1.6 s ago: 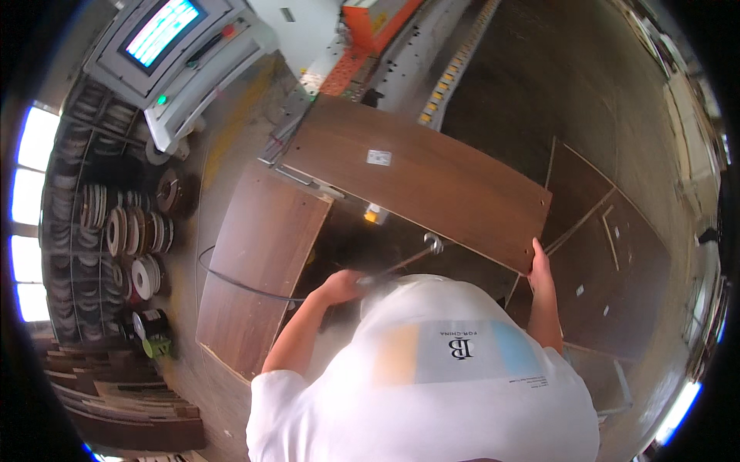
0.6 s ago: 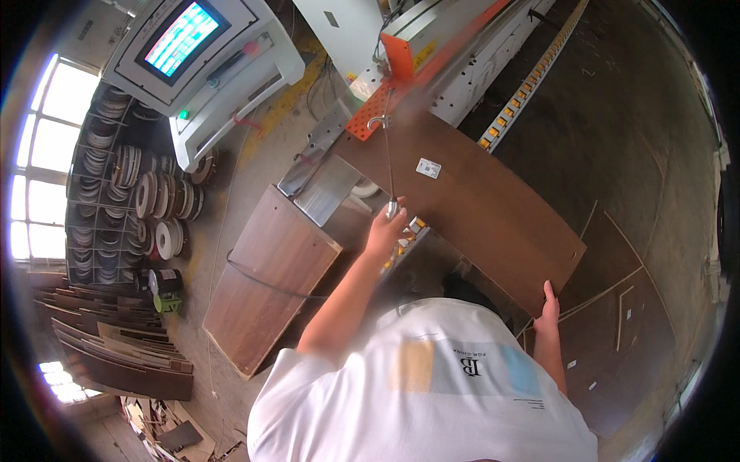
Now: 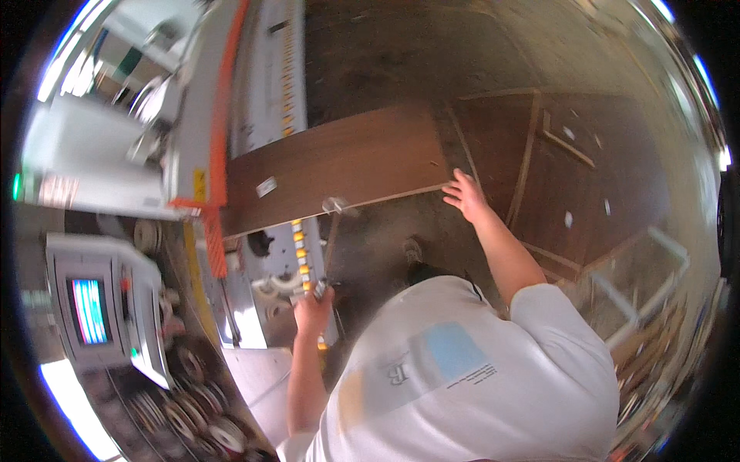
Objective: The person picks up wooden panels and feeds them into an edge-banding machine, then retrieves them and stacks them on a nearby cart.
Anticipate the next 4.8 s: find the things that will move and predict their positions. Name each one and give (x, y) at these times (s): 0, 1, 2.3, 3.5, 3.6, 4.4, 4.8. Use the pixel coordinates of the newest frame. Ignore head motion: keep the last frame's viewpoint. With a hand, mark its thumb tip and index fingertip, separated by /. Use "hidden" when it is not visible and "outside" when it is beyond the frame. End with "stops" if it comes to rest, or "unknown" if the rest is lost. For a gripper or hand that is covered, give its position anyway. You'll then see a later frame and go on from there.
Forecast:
long brown wooden panel: (335, 165) (313, 0) (313, 0) (313, 0) (313, 0) (313, 0) hidden
squarish brown wooden panel: (561, 208) (561, 208) (549, 228) (523, 272) (522, 270) (344, 287) (307, 311)
metal air blow gun with hose: (321, 283) (405, 331) (432, 297) (497, 274) (492, 274) (332, 356) (283, 362)
left hand: (330, 294)/(318, 287) (402, 353)/(396, 346) (440, 310)/(430, 309) (506, 279)/(502, 286) (503, 281)/(499, 287) (342, 359)/(349, 349) (292, 363)/(304, 370)
right hand: (459, 173)/(454, 176) (500, 272)/(502, 271) (520, 278)/(507, 281) (527, 347)/(526, 348) (530, 343)/(526, 348) (462, 282)/(459, 284) (416, 300)/(421, 293)

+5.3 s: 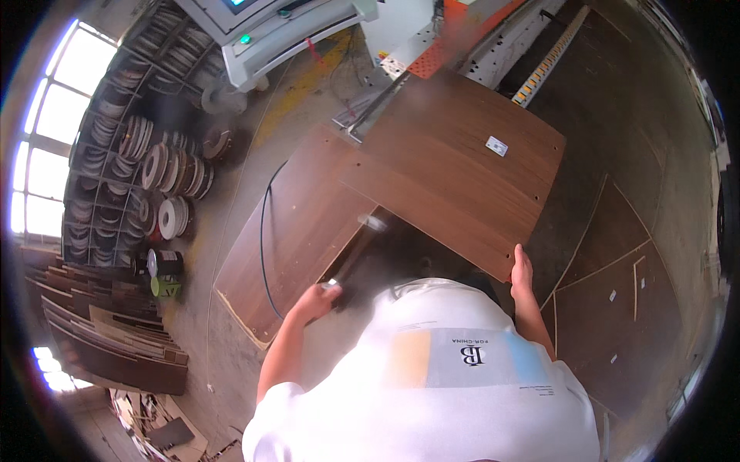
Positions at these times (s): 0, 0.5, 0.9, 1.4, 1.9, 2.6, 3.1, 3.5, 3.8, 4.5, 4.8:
squarish brown wooden panel: (457, 167) (452, 166) (457, 163) (449, 163) (468, 136) (518, 31) stops
metal air blow gun with hose: (333, 282) (376, 225) (347, 286) (348, 274) (369, 289) (437, 272) (487, 288) (491, 290) (487, 271) hidden hidden
left hand: (339, 284)/(331, 298) (384, 229)/(379, 248) (352, 298)/(343, 298) (357, 280)/(351, 289) (383, 299)/(372, 294) (431, 282)/(417, 268) (484, 297)/(475, 281) (490, 303)/(477, 285) (488, 283)/(472, 270) (462, 254)/(460, 246) (505, 263)/(487, 254)
right hand: (521, 245)/(515, 245) (522, 245)/(517, 245) (520, 244)/(513, 248) (488, 232)/(479, 234) (511, 196)/(504, 200) (517, 331)/(514, 335) (445, 385)/(441, 386) (486, 367)/(486, 366) (511, 339)/(509, 340) (585, 291)/(581, 291) (609, 269)/(607, 273)

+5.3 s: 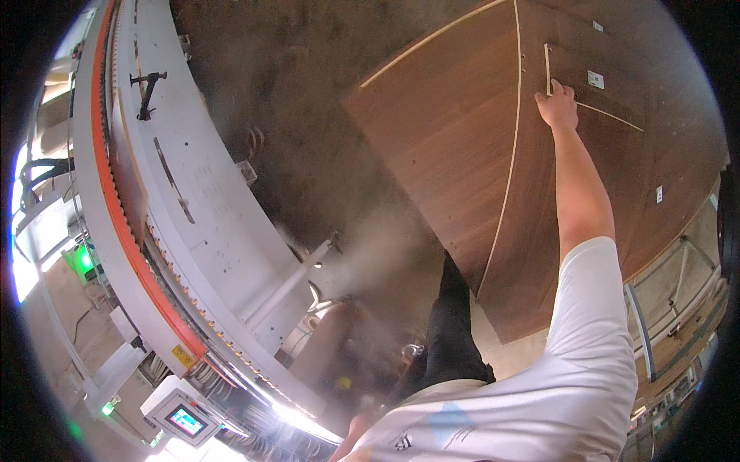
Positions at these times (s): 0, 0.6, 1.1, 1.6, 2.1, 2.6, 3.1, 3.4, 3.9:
small narrow wooden panel: (593, 88) (547, 154) (563, 174) (373, 321) (296, 379) (285, 388) (306, 388) (287, 386) (275, 374)
metal air blow gun with hose: hidden (383, 390) (383, 391) (351, 402) (312, 417) (335, 424) (315, 418) (330, 424) (328, 426)
left hand: (383, 415)/(376, 410) (388, 398)/(381, 394) (388, 400)/(380, 394) (350, 410)/(343, 397) (324, 424)/(323, 416) (339, 432)/(335, 420) (323, 420)/(331, 423) (334, 427)/(340, 426) (331, 429)/(336, 426)
right hand: (541, 96)/(556, 82) (507, 206)/(507, 208) (554, 206)/(542, 202) (453, 358)/(460, 332) (353, 414)/(350, 389) (342, 417)/(334, 402) (339, 416)/(335, 396) (307, 398)/(307, 381) (292, 379)/(278, 364)

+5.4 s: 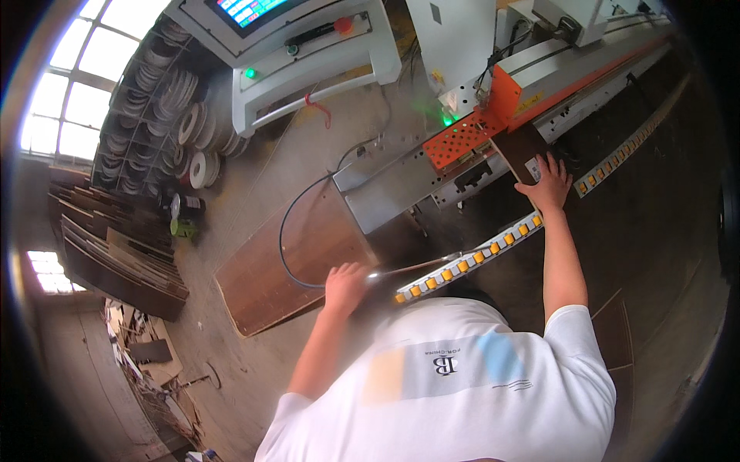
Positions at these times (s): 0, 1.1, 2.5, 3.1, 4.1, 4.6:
small narrow wooden panel: (526, 156) (618, 159) hidden hidden hidden hidden
large brown wooden panel: (553, 411) (553, 411) (553, 411) (554, 414) (559, 389) (569, 377)
left hand: (369, 281)/(368, 270) (356, 129)/(355, 124) (495, 328)/(497, 327) (502, 350)/(502, 346) (484, 342)/(481, 334) (501, 347)/(498, 339)
right hand: (523, 187)/(541, 157) (452, 382)/(449, 380) (454, 395)/(449, 391) (463, 414)/(459, 416) (463, 392)/(461, 392) (472, 396)/(473, 394)

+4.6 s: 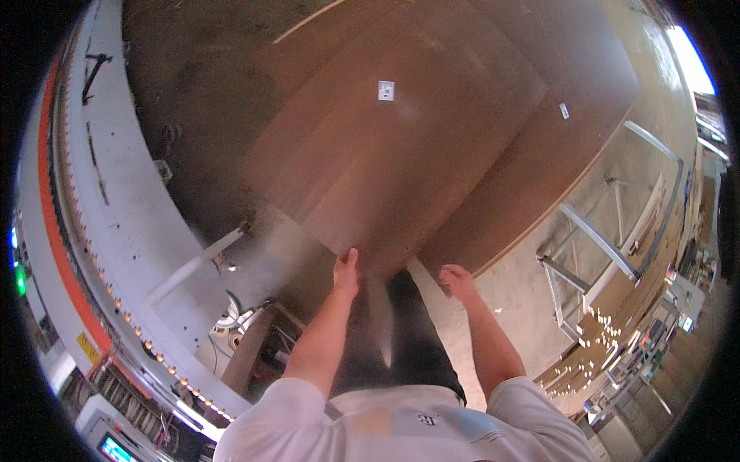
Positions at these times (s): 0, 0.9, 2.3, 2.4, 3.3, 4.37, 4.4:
large brown wooden panel: (393, 133) (291, 311) (249, 362) (247, 368) (286, 275) (256, 346) (256, 347)
left hand: (354, 250)/(350, 247) (262, 420)/(276, 415) (225, 428)/(219, 425) (223, 430)/(218, 427) (173, 445)/(175, 446) (348, 412)/(342, 404) (336, 417)/(333, 411)
right hand: (442, 273)/(442, 268) (461, 221)/(451, 219) (507, 317)/(495, 301) (503, 326)/(490, 311) (510, 340)/(491, 328) (473, 351)/(454, 348) (472, 352)/(453, 347)

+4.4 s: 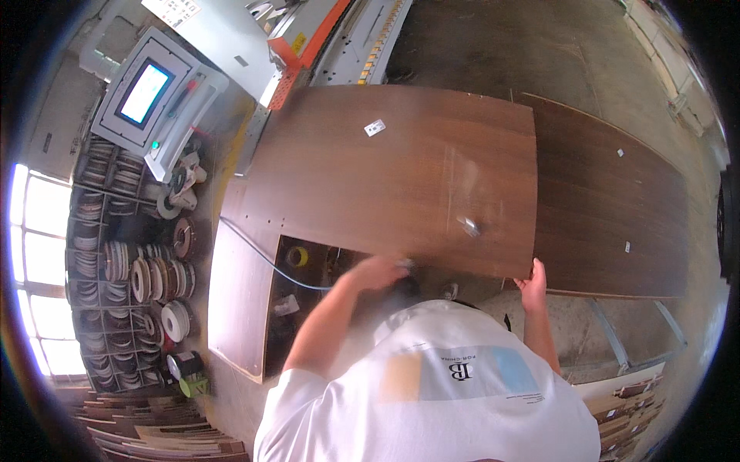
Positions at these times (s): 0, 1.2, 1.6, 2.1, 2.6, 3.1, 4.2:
large brown wooden panel: (393, 177) (395, 181) (386, 180) (386, 181) (378, 181) (371, 172) (465, 51)
metal air blow gun with hose: (405, 263) (369, 345) (268, 316) (347, 255) (331, 290) (327, 253) (377, 278)
left hand: (396, 259)/(390, 260) (366, 352)/(357, 344) (277, 316)/(273, 322) (352, 262)/(349, 265) (343, 295)/(340, 292) (342, 250)/(338, 242) (381, 288)/(367, 282)
right hand: (540, 260)/(526, 258) (535, 239)/(528, 244) (537, 234)/(533, 238) (544, 241)/(541, 243) (520, 249)/(524, 251) (513, 253)/(523, 253) (548, 194)/(544, 192)

